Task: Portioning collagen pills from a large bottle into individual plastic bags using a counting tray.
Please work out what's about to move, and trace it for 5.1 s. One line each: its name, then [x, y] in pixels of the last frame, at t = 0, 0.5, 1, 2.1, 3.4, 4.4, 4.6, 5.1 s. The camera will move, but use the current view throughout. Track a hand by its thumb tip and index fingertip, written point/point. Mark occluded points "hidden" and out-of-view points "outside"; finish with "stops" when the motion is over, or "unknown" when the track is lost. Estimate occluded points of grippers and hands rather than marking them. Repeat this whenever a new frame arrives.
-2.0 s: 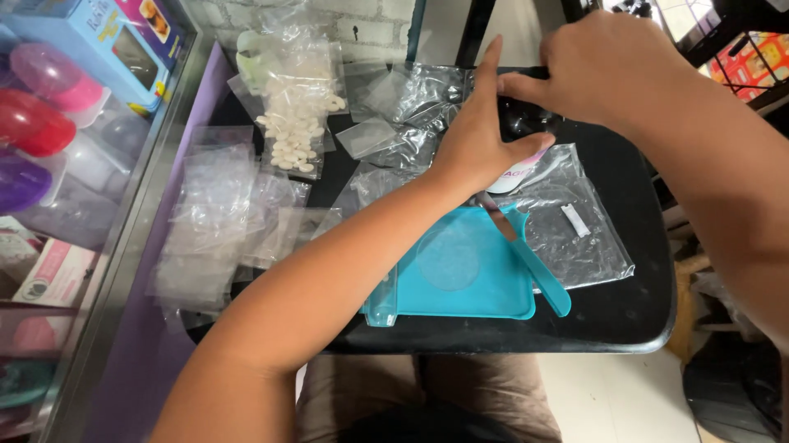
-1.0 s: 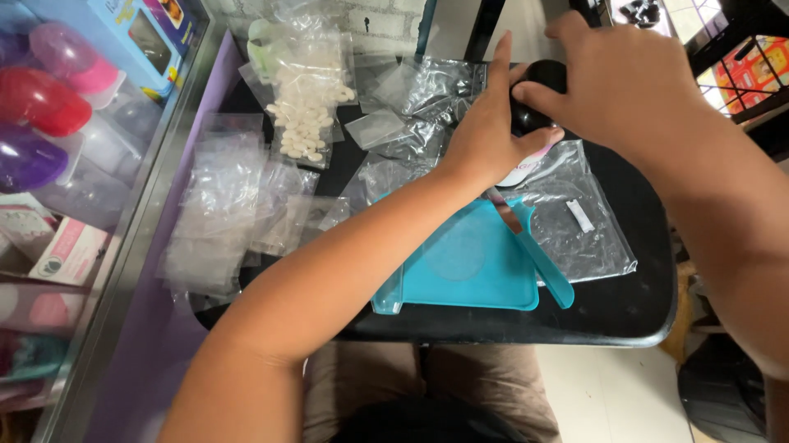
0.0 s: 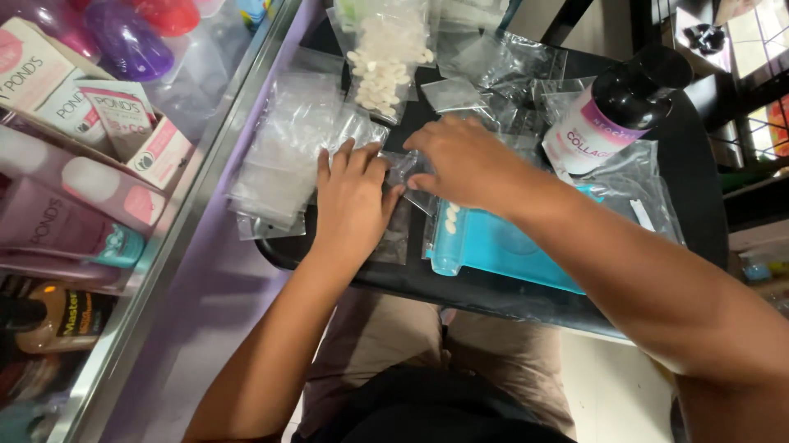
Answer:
small clear zip bag: [451, 96] [466, 106] hidden [561, 77] [632, 204] [617, 227] [612, 236] [608, 237]
teal-handled metal spatula: [643, 231] [643, 231] [643, 231] [643, 231] [643, 231] [721, 210] [722, 207] [726, 200]
left hand: [397, 191]/[386, 166] [445, 115]/[451, 88] [441, 115]/[454, 91] [541, 68]/[542, 58] [611, 190]/[611, 177] [611, 201]/[612, 193] [608, 201]/[612, 192] [598, 202]/[601, 192]
right hand: [415, 187]/[411, 146] [462, 129]/[466, 96] [474, 108]/[473, 101] [629, 59]/[640, 60] [616, 229]/[665, 223] [655, 249]/[675, 243] [629, 254]/[634, 225] [597, 235]/[616, 208]

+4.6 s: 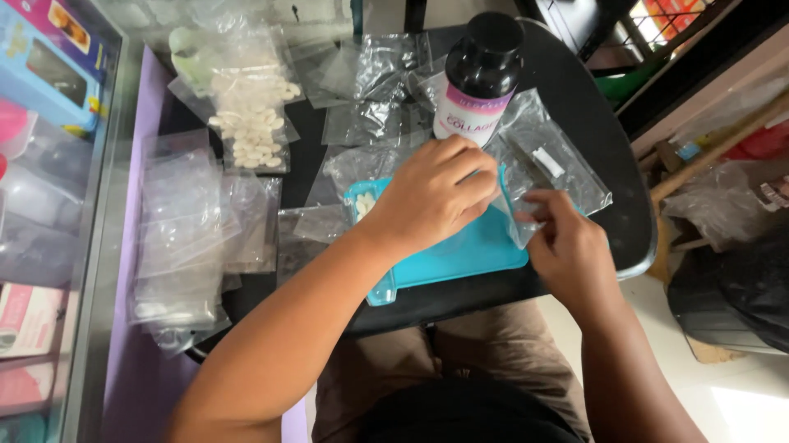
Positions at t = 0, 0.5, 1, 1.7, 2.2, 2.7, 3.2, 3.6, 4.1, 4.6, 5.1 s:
small clear zip bag: [518, 214] [507, 218] [508, 213] [472, 166] [433, 95] [419, 112] [444, 124] [453, 115] [448, 114] [425, 133] [441, 96]
teal pill counting tray: [446, 246] [447, 247] [449, 217] [420, 212] stops
teal-handled metal spatula: [557, 205] [529, 235] [529, 235] [529, 235] [529, 235] [529, 235] [529, 235] [529, 235] hidden hidden hidden
left hand: [488, 196]/[485, 190] [480, 200]/[475, 193] [476, 200]/[474, 191] [448, 154]/[431, 158] [410, 141]/[404, 132] [416, 128]/[379, 70] [435, 154]/[433, 133] [433, 157]/[431, 135] [432, 156]/[420, 144] [422, 144]/[414, 133] [420, 139]/[404, 123]
right hand: [537, 228]/[530, 197] [504, 219]/[509, 186] [512, 191]/[509, 166] [511, 160]/[478, 142] [458, 65]/[458, 59] [448, 73]/[441, 77] [467, 53]/[463, 70] [493, 40]/[480, 68] [488, 42]/[478, 71] [423, 103]/[444, 30] [488, 43]/[482, 40]

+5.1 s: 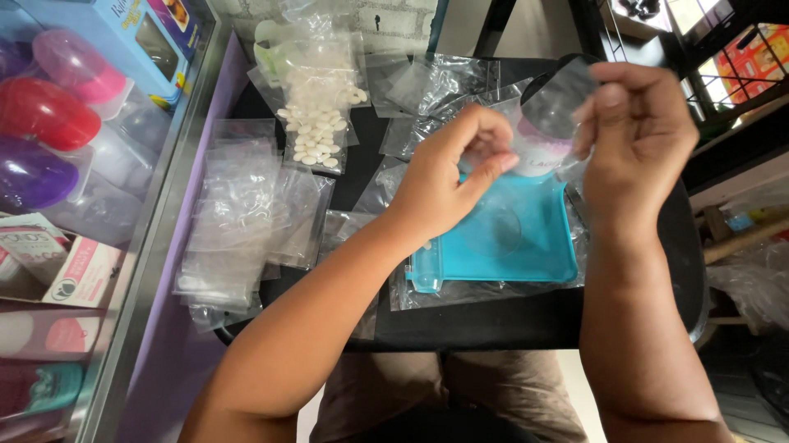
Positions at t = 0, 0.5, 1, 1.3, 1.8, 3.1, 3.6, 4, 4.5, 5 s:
small clear zip bag: [546, 123] [550, 129] [479, 117] [501, 127] [493, 111] [474, 178] [486, 167] [491, 164] [485, 165] [483, 164]
left hand: [515, 160]/[504, 142] [512, 159]/[502, 102] [473, 115]/[461, 106] [498, 128]/[489, 116] [472, 101]/[450, 77] [433, 76]/[428, 78] [474, 107]/[461, 103] [486, 121]/[479, 99] [482, 128]/[478, 100] [476, 119]/[471, 100]
right hand: [607, 80]/[600, 76] [614, 82]/[626, 83] [576, 103]/[609, 71] [497, 146]/[523, 90] [512, 126]/[518, 128] [489, 147]/[473, 139] [487, 163]/[495, 135] [503, 140]/[504, 110] [495, 147]/[499, 122] [494, 146]/[494, 124]

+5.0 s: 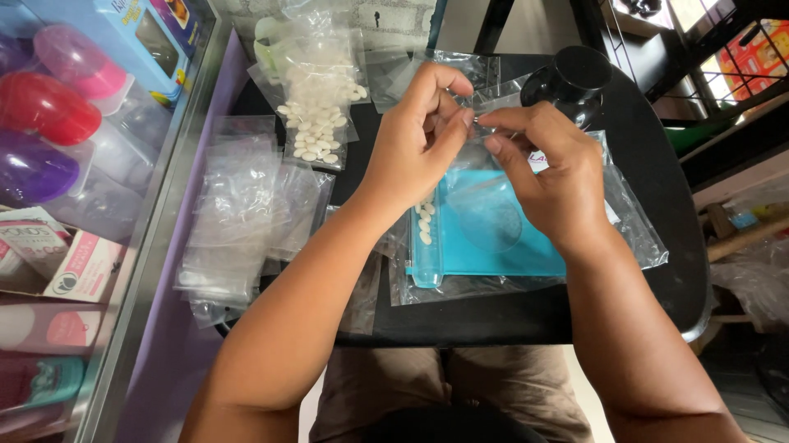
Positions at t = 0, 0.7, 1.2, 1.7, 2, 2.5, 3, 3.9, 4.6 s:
small clear zip bag: [478, 160] [479, 145] [471, 148] [483, 135] [493, 126] [493, 134] [508, 138] [452, 365] [434, 387]
teal pill counting tray: [489, 225] [489, 225] [489, 225] [489, 225] [489, 225] [489, 225] [489, 225] [489, 252] [480, 235]
left hand: [471, 116]/[465, 96] [462, 114]/[454, 89] [466, 114]/[455, 89] [504, 140]/[481, 85] [506, 187]/[500, 90] [509, 192]/[508, 111] [522, 202]/[509, 145] [477, 385]/[453, 335] [454, 400]/[431, 359]
right hand: [489, 142]/[488, 120] [495, 150]/[496, 142] [476, 180]/[487, 163] [475, 187]/[475, 159] [501, 177]/[506, 162] [510, 158]/[523, 168] [529, 156]/[549, 162] [471, 188]/[466, 164] [458, 183]/[449, 170]

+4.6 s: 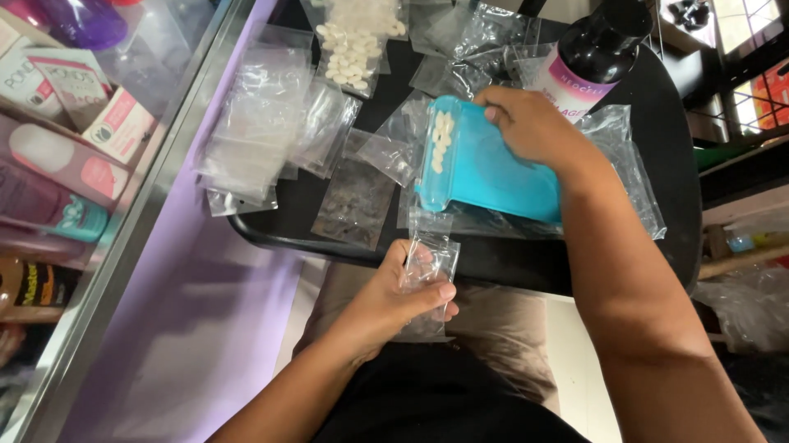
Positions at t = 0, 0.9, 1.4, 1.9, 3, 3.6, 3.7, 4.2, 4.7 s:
small clear zip bag: [428, 281] [432, 272] [436, 276] [450, 293] [533, 105] [511, 89] [509, 90] [515, 101] [516, 104]
teal pill counting tray: [496, 166] [519, 167] [519, 161] [513, 158] [505, 169] stops
left hand: [445, 290]/[429, 261] [452, 271]/[443, 229] [455, 280]/[445, 241] [468, 311]/[462, 275] [560, 109]/[552, 81] [532, 90]/[526, 73] [535, 91]/[528, 77] [524, 71]/[521, 57] [522, 61]/[557, 53]
right hand: [486, 113]/[480, 101] [524, 95]/[508, 78] [531, 92]/[510, 69] [507, 96]/[496, 95] [571, 52]/[549, 70] [556, 59]/[538, 76] [553, 61]/[538, 75] [562, 62]/[549, 65] [557, 65]/[543, 85]

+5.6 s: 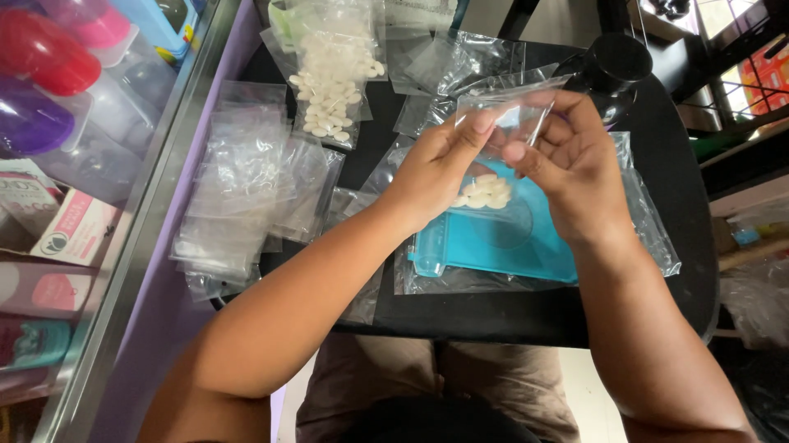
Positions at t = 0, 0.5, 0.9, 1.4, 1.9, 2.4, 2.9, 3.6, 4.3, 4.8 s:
small clear zip bag: [497, 150] [483, 139] [491, 149] [493, 158] [503, 174] [506, 181] [508, 189] [501, 159] [443, 110] [326, 92]
left hand: [483, 118]/[513, 112] [464, 105]/[500, 92] [476, 115]/[504, 117] [485, 129]/[506, 126] [493, 130]/[519, 118] [480, 135]/[516, 139] [511, 158]/[526, 148] [504, 143]/[503, 100] [436, 99]/[432, 98] [305, 88]/[273, 75]
right hand: [510, 148]/[530, 101] [494, 164]/[500, 123] [516, 141]/[522, 139] [523, 134]/[532, 124] [539, 137]/[543, 117] [555, 139]/[543, 145] [581, 140]/[552, 168] [526, 143]/[565, 95] [466, 151]/[478, 102] [347, 105]/[356, 100]

